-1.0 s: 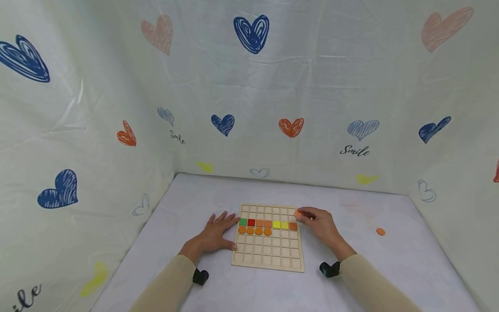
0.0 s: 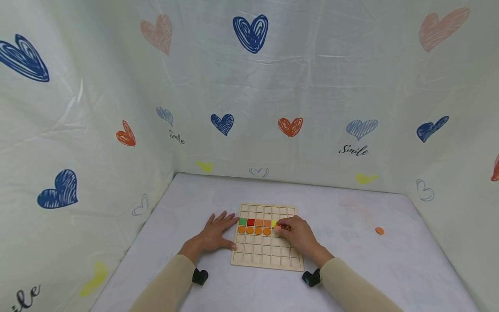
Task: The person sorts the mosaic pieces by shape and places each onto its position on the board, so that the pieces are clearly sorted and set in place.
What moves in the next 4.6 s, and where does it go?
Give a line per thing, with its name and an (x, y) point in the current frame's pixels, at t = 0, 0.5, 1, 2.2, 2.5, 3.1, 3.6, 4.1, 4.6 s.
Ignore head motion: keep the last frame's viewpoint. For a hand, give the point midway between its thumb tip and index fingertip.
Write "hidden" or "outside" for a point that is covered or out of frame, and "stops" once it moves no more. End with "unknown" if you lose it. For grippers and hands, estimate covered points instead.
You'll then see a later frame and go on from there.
orange round mosaic piece: (380, 231) (380, 231) (380, 231) (380, 231) (380, 231) (380, 230) (380, 230) (367, 227) (343, 218)
right hand: (274, 231) (273, 234) (274, 234) (306, 218) (336, 218) (381, 227) (384, 231) (369, 228) (344, 221)

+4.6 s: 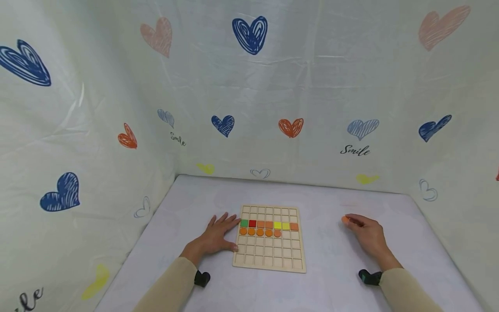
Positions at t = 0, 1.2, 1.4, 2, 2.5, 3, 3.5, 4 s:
orange round mosaic piece: (345, 219) (315, 218) (308, 221) (293, 229) (288, 231) (286, 233) (285, 232) hidden
right hand: (346, 222) (315, 221) (308, 224) (293, 230) (286, 233) stops

